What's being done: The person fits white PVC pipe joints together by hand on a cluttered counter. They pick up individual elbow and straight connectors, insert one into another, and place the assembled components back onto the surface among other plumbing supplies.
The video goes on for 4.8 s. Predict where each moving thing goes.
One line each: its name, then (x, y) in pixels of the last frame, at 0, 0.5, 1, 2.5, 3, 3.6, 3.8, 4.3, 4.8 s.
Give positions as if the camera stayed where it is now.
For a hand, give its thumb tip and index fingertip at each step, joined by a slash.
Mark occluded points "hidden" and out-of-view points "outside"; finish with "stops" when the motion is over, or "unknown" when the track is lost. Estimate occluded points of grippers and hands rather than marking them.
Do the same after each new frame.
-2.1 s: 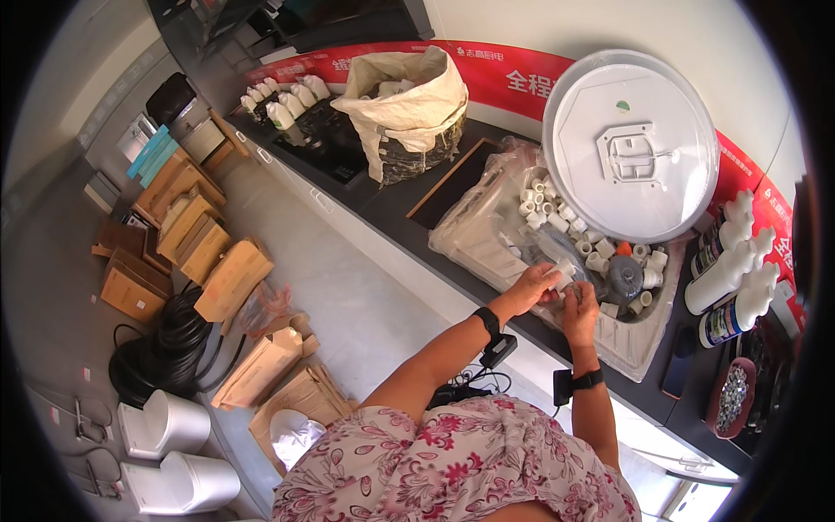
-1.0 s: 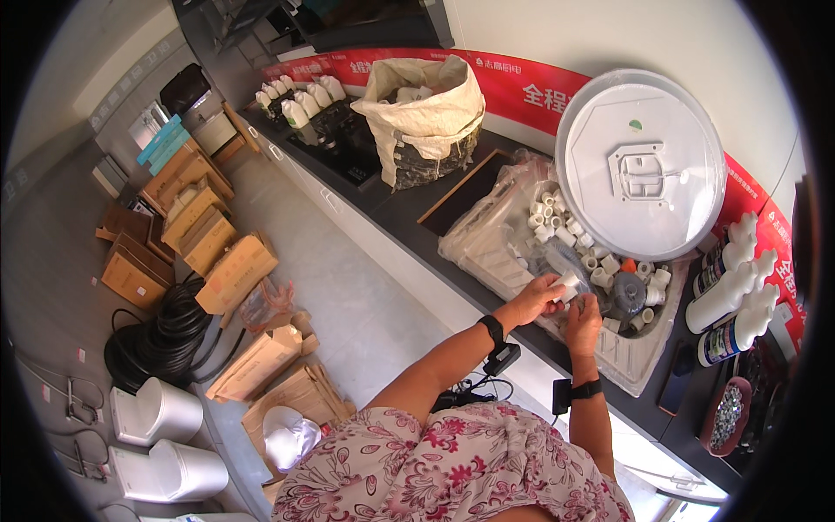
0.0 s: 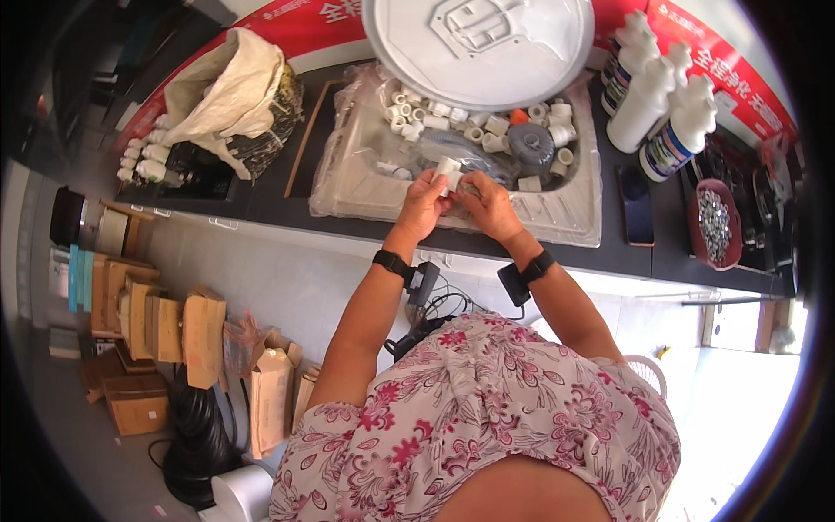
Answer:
white PVC pipe fitting: (447, 174) (455, 181) (455, 182) (458, 191) (455, 192) stops
small grey cleaning rag: (467, 191) (473, 179) (481, 178) (475, 179) (469, 182) (468, 181) (469, 175) (445, 166) (458, 179)
left hand: (443, 176)/(450, 172) (450, 182)/(458, 171) (441, 176)/(455, 173) (452, 183)/(466, 186) (446, 179)/(460, 179) (443, 180)/(457, 179) (441, 180)/(456, 180) (433, 176)/(449, 178) (448, 182)/(462, 178)
right hand: (462, 195)/(467, 182) (470, 183)/(476, 173) (472, 183)/(480, 172) (473, 178)/(475, 170) (466, 186)/(464, 173) (465, 186)/(467, 167) (474, 176)/(476, 167) (457, 168)/(455, 152) (456, 184)/(471, 163)

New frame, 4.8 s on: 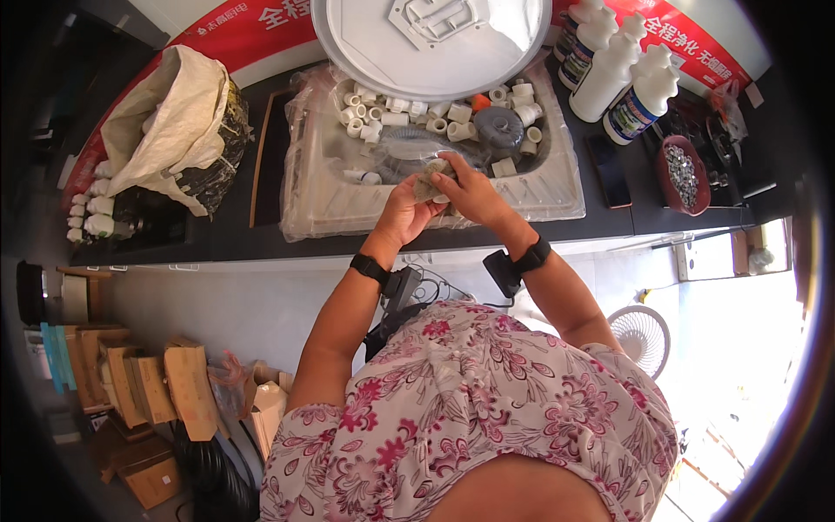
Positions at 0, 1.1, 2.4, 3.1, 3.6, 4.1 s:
white PVC pipe fitting: (428, 187) (432, 181) (443, 189) (448, 185) (441, 182) (440, 177)
small grey cleaning rag: (434, 174) (436, 169) (446, 160) (454, 163) stops
right hand: (435, 180)/(443, 155) (439, 180)/(441, 161) (450, 162)/(454, 155) (458, 162)/(460, 159) (455, 170)/(458, 158) (461, 171)/(460, 163)

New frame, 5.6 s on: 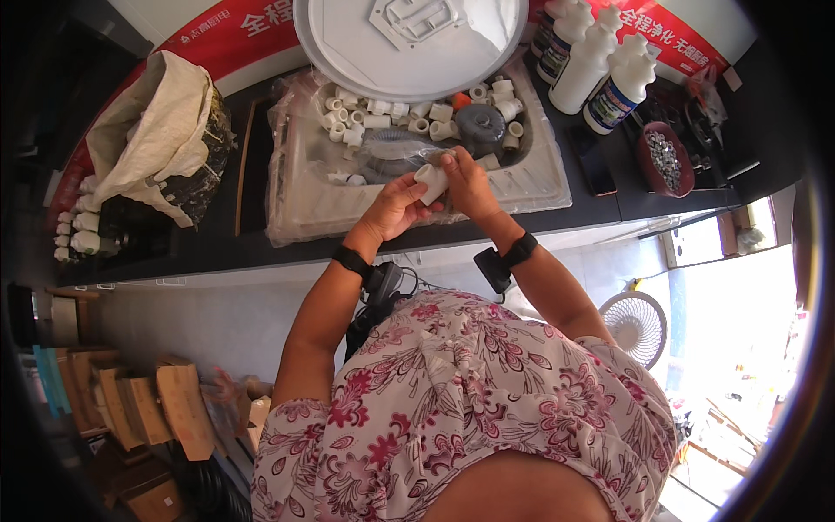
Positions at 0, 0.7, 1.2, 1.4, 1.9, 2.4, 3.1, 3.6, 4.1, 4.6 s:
white PVC pipe fitting: (431, 183) (421, 179) (420, 178) (417, 186) (417, 186) (413, 186) (422, 185) (418, 185) (416, 184) (410, 182)
small grey cleaning rag: (440, 161) (430, 159) (434, 161) (423, 175) (428, 176) (423, 178) (433, 169) (431, 167) (429, 166) (425, 176)
left hand: (422, 185)/(435, 178) (417, 178)/(429, 173) (415, 179)/(428, 175) (409, 175)/(422, 171) (406, 172)/(425, 171) (403, 174)/(420, 170) (406, 178)/(424, 172) (403, 180)/(420, 176) (402, 180)/(422, 169) (400, 178)/(419, 176)
right hand: (442, 161)/(444, 159) (440, 163)/(437, 158) (439, 165)/(437, 158) (429, 177)/(427, 165) (431, 177)/(431, 162) (427, 181)/(427, 166) (430, 174)/(430, 161) (428, 170)/(429, 158) (427, 168)/(427, 157) (423, 183)/(422, 166)

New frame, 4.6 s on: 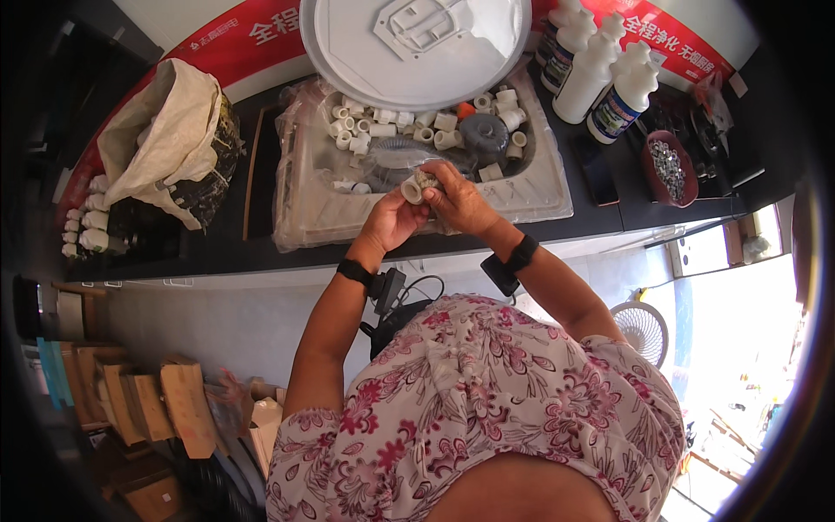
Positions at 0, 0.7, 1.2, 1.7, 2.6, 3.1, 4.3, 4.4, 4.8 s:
white PVC pipe fitting: (414, 189) (417, 184) (405, 184) (430, 189) (424, 193) (426, 194) stops
small grey cleaning rag: (428, 183) hidden hidden hidden (430, 170) (436, 170) stops
right hand: (426, 190)/(425, 173) (421, 200)/(428, 171) (407, 191)/(418, 170) (433, 183)/(431, 165) (429, 169)/(434, 160) (435, 176)/(437, 169) (436, 173)/(446, 171) stops

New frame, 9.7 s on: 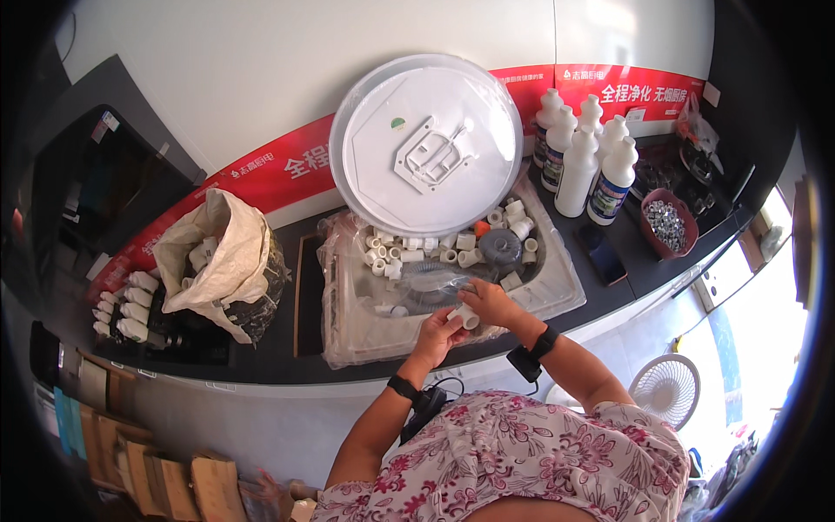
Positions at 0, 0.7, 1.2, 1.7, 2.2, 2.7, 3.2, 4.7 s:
left hand: (455, 312)/(462, 311) (445, 309)/(455, 308) (444, 310)/(452, 303) (449, 312)/(459, 305) (458, 315)/(463, 314) (473, 322)/(471, 319) (462, 317)/(466, 316) (444, 311)/(454, 303)
right hand: (461, 296)/(468, 288) (461, 295)/(467, 287) (459, 291)/(463, 286) (451, 304)/(449, 301) (454, 310)/(456, 304) (460, 306)/(462, 302) (459, 291)/(459, 285) (454, 299)/(458, 293)

